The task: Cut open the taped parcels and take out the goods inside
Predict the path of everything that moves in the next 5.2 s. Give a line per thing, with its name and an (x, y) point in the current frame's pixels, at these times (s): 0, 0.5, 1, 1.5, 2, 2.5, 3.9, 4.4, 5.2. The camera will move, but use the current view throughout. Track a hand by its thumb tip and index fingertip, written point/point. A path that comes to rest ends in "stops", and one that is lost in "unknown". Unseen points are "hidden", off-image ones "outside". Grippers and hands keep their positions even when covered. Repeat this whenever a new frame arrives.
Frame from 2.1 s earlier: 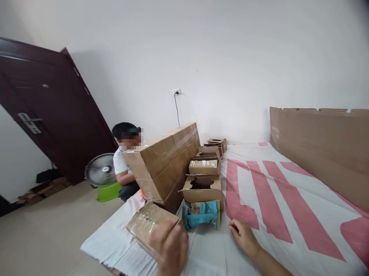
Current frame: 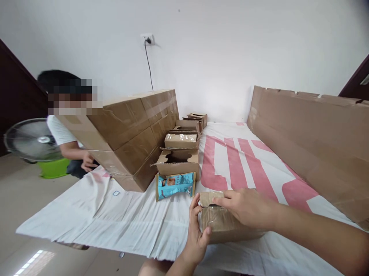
small taped cardboard box: (226, 218) (228, 216) (230, 218) (235, 217) stops
green-handled knife: (284, 213) (268, 198) (284, 201) (300, 205) (291, 233) (301, 240) stops
right hand: (232, 206)/(215, 204) (243, 207)/(235, 210) (239, 204)/(228, 205) (287, 201)/(278, 206) (282, 227)/(276, 223) (275, 225)/(269, 209) (228, 232)/(221, 236) (230, 209)/(229, 216) (331, 226)/(328, 225)

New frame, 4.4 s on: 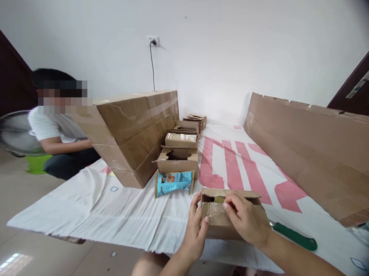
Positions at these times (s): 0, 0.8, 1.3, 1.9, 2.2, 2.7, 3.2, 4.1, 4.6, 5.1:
small taped cardboard box: (232, 213) (231, 215) (236, 225) (241, 237) (240, 240) (242, 229) (242, 226) (242, 226) (244, 232) (245, 237)
left hand: (207, 216)/(209, 199) (205, 216)/(208, 200) (206, 234)/(209, 213) (207, 250)/(211, 224) (209, 247)/(212, 228) (213, 232)/(219, 217) (213, 230)/(217, 210) (213, 230)/(218, 210) (213, 235)/(219, 213) (211, 240)/(217, 225)
right hand: (228, 202)/(227, 209) (316, 220)/(314, 220) (334, 274)/(323, 258) (231, 209)/(227, 204) (222, 212)/(220, 212) (223, 197)/(222, 200) (234, 200)/(233, 203) (232, 203)/(236, 205) (227, 196)/(221, 197) (222, 207)/(219, 207)

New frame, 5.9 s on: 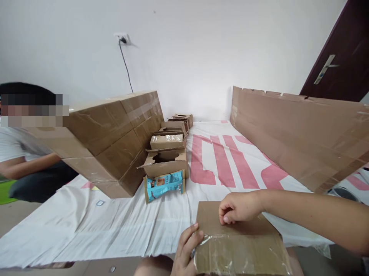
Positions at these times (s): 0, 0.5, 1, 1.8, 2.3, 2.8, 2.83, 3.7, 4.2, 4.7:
small taped cardboard box: (239, 239) (245, 244) (244, 242) (244, 242) (239, 231) (232, 209) stops
green-handled knife: hidden hidden hidden hidden (264, 206) (244, 192) (243, 192) (228, 188) (228, 189) (226, 182)
left hand: (204, 273)/(205, 255) outside/(206, 254) (207, 261)/(207, 254) (204, 263)/(202, 259) (208, 222)/(212, 217) (203, 193)/(213, 186) stops
right hand: (227, 221)/(223, 228) (230, 230)/(227, 242) (230, 229)/(226, 234) (240, 197)/(241, 200) (273, 208)/(259, 202) (253, 197)/(238, 195) (251, 198)/(237, 197) (237, 194)/(222, 189) (232, 190)/(225, 189) (233, 185)/(225, 184)

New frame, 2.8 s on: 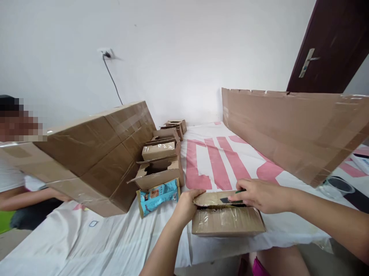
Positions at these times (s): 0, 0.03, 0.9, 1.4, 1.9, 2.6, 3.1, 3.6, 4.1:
green-handled knife: (236, 195) (236, 195) (221, 193) (221, 193) (219, 186) (227, 178) (220, 183) (259, 159) (307, 238)
right hand: (244, 200)/(230, 200) (243, 201)/(229, 202) (230, 198)/(215, 194) (225, 195)/(217, 195) (225, 189)/(218, 189) (224, 192)/(224, 181) (212, 188)/(212, 188) (253, 165)/(251, 163) (320, 244)/(303, 232)

